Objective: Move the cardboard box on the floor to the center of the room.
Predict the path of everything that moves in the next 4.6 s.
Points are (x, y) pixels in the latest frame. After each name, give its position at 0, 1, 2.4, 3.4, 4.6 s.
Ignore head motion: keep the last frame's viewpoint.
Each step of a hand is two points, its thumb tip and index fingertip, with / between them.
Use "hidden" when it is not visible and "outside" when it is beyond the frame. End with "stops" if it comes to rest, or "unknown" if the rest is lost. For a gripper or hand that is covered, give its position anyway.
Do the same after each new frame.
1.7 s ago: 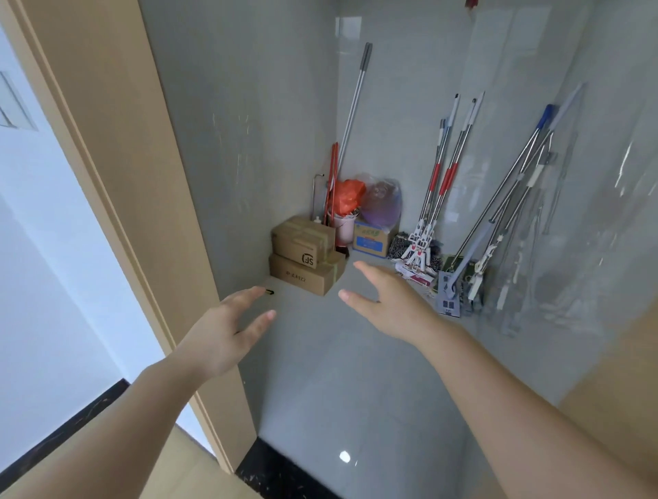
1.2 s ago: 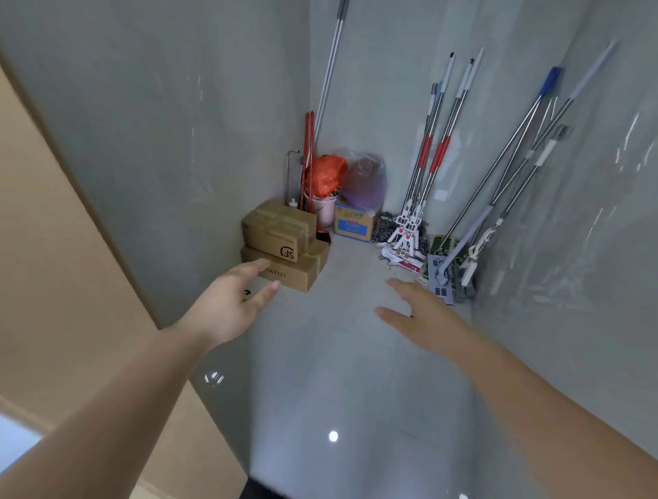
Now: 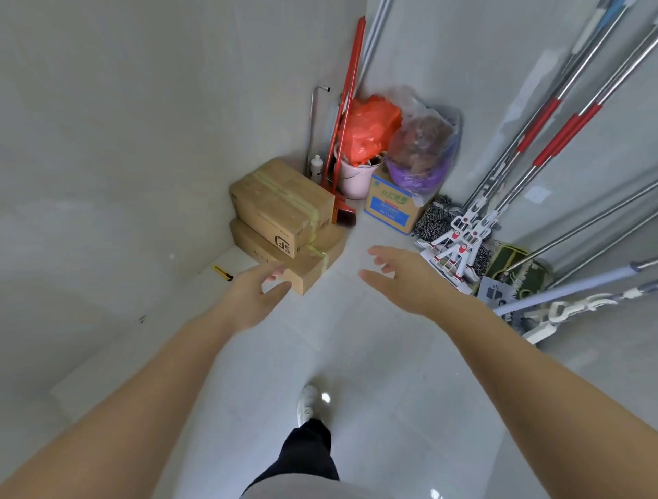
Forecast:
taped brown cardboard box: (282, 204) (282, 204) (282, 204) (299, 221) (296, 233)
left hand: (286, 284)/(287, 269) (360, 145)/(356, 145) (291, 178)/(282, 181) (303, 209)/(287, 215) (312, 244)/(316, 250)
right hand: (363, 271)/(366, 255) (417, 135)/(412, 133) (285, 161)/(276, 160) (275, 194)/(264, 178) (272, 201)/(267, 190)

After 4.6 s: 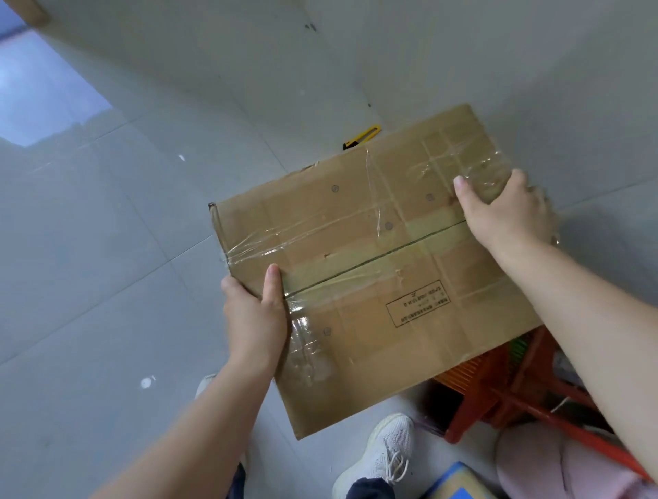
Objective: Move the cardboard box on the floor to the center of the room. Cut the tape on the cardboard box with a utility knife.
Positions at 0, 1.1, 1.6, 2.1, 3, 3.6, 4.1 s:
taped brown cardboard box: (378, 259) (43, 167) (53, 219) (47, 229) (82, 182) stops
yellow utility knife: (362, 138) (362, 138) (362, 138) (362, 138) (362, 138) (363, 133) (348, 128)
left hand: (269, 263)/(255, 275) outside outside outside (214, 127)/(207, 115) (239, 142)/(234, 131) (214, 135)/(211, 123)
right hand: (461, 178)/(515, 178) (53, 75)/(102, 26) (49, 171)/(74, 133) (54, 188)/(60, 150) (286, 109)/(309, 109) (341, 142)/(355, 143) (340, 140)/(357, 138)

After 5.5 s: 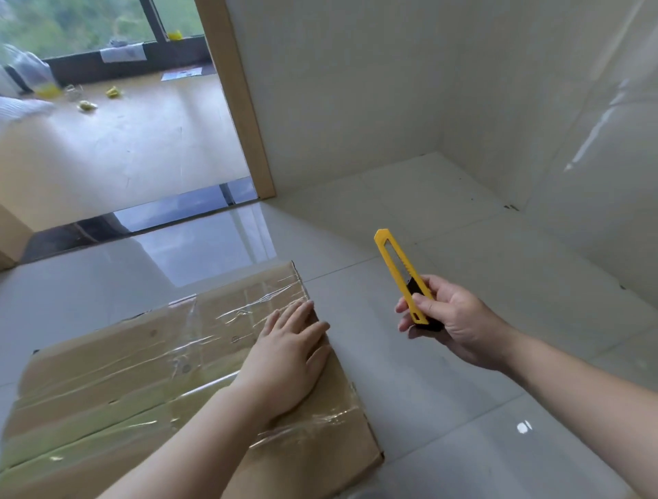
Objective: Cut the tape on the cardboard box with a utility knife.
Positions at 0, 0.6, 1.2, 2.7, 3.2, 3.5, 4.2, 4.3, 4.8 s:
yellow utility knife: (407, 280) (374, 291) (346, 297) (365, 338) (378, 351) (370, 353) (394, 384) (393, 394) (408, 422)
left hand: (331, 342)/(329, 321) (292, 308)/(259, 280) (288, 306)/(257, 278) (275, 320)/(244, 292) (275, 318)/(245, 290) (276, 314)/(246, 289) (270, 309)/(245, 287) (272, 309)/(244, 288) (273, 316)/(243, 290)
right hand: (411, 294)/(401, 296) (375, 293)/(370, 305) (347, 299)/(341, 312) (356, 331)/(337, 321) (369, 346)/(346, 333) (362, 345)/(341, 333) (389, 379)/(367, 356) (386, 385)/(364, 364) (398, 406)/(372, 383)

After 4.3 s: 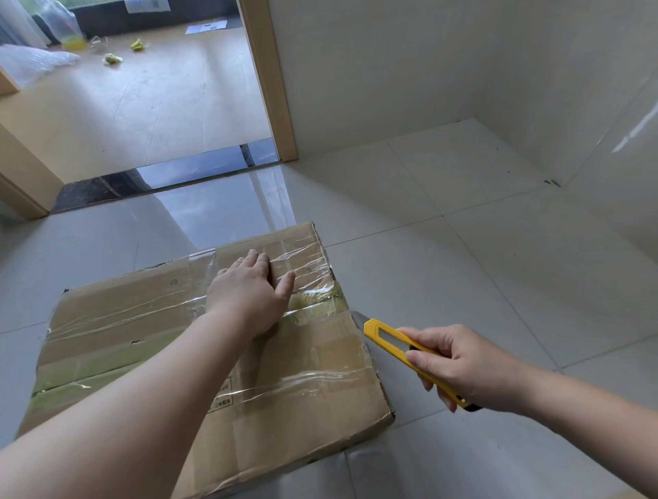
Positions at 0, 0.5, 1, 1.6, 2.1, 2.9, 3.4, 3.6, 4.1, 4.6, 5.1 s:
taped brown cardboard box: (193, 346) (193, 346) (193, 346) (193, 346) (197, 351) (220, 330) (237, 311) (237, 302) (277, 267) (306, 265) (306, 265)
yellow utility knife: (414, 358) (427, 383) (490, 361) (422, 335) (355, 358) (314, 321) (321, 318) (312, 301) (429, 294) (431, 392) (447, 343)
left hand: (291, 268)/(264, 245) (292, 274)/(263, 247) (336, 304)/(352, 316) (292, 293)/(329, 277) (212, 266)/(212, 246) (180, 265)/(162, 255) (185, 281)/(166, 258) (189, 279)/(170, 267) (275, 312)/(260, 316) (290, 365)/(268, 367) (334, 343)/(308, 343)
right hand: (405, 351)/(382, 329) (416, 372)/(390, 347) (477, 363)/(452, 346) (418, 355)/(409, 328) (359, 452)/(340, 342) (289, 318)/(309, 338) (297, 316)/(317, 335) (292, 296)/(310, 312) (417, 280)/(418, 313) (413, 375)/(409, 392) (434, 324)/(428, 336)

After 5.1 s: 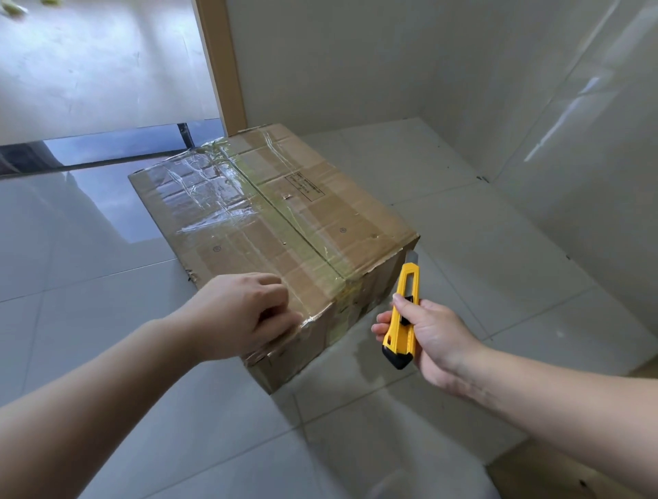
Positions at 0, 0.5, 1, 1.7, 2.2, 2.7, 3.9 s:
taped brown cardboard box: (280, 224) (280, 224) (280, 224) (280, 224) (280, 224) (280, 224) (292, 242)
yellow utility knife: (404, 312) (392, 322) (385, 362) (361, 364) (346, 377) (391, 382) (345, 211)
left hand: (299, 315)/(271, 318) (272, 289)/(266, 280) (271, 288)/(275, 262) (273, 288)/(276, 257) (272, 288)/(277, 257) (313, 317)/(293, 315) (203, 191)/(174, 180)
right hand: (392, 295)/(387, 306) (378, 304)/(374, 316) (366, 341)/(367, 359) (343, 346)/(345, 365) (327, 358)/(328, 377) (373, 365)/(377, 383) (339, 222)/(357, 231)

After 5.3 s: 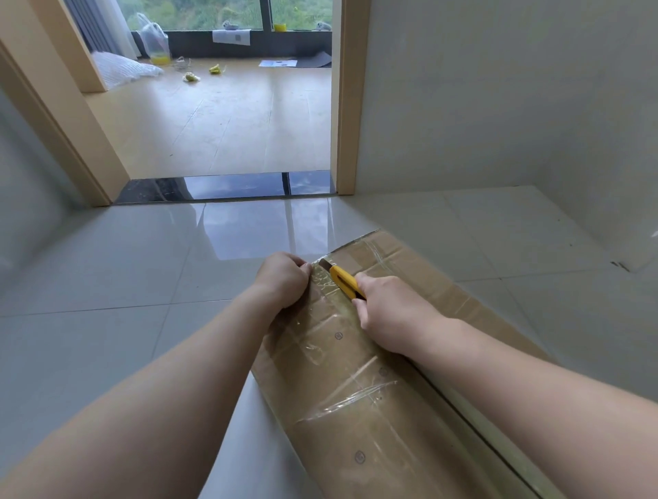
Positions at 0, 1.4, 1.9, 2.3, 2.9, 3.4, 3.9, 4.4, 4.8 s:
yellow utility knife: (349, 283) (344, 283) (346, 289) (368, 311) (377, 320) (396, 344) (419, 367) (452, 402) (479, 430)
left hand: (307, 261)/(310, 270) (308, 259)/(310, 270) (307, 260)/(308, 269) (309, 260)/(308, 269) (320, 277)/(334, 266) (320, 291)/(341, 299) (346, 325)/(366, 329) (364, 343)/(386, 349) (386, 370)/(407, 375)
right hand: (354, 295)/(357, 292) (351, 293)/(351, 290) (355, 299)/(360, 301) (377, 323)/(380, 323) (386, 334)/(385, 320) (406, 357)/(406, 349) (433, 384)/(427, 365) (469, 423)/(456, 390) (495, 455)/(482, 412)

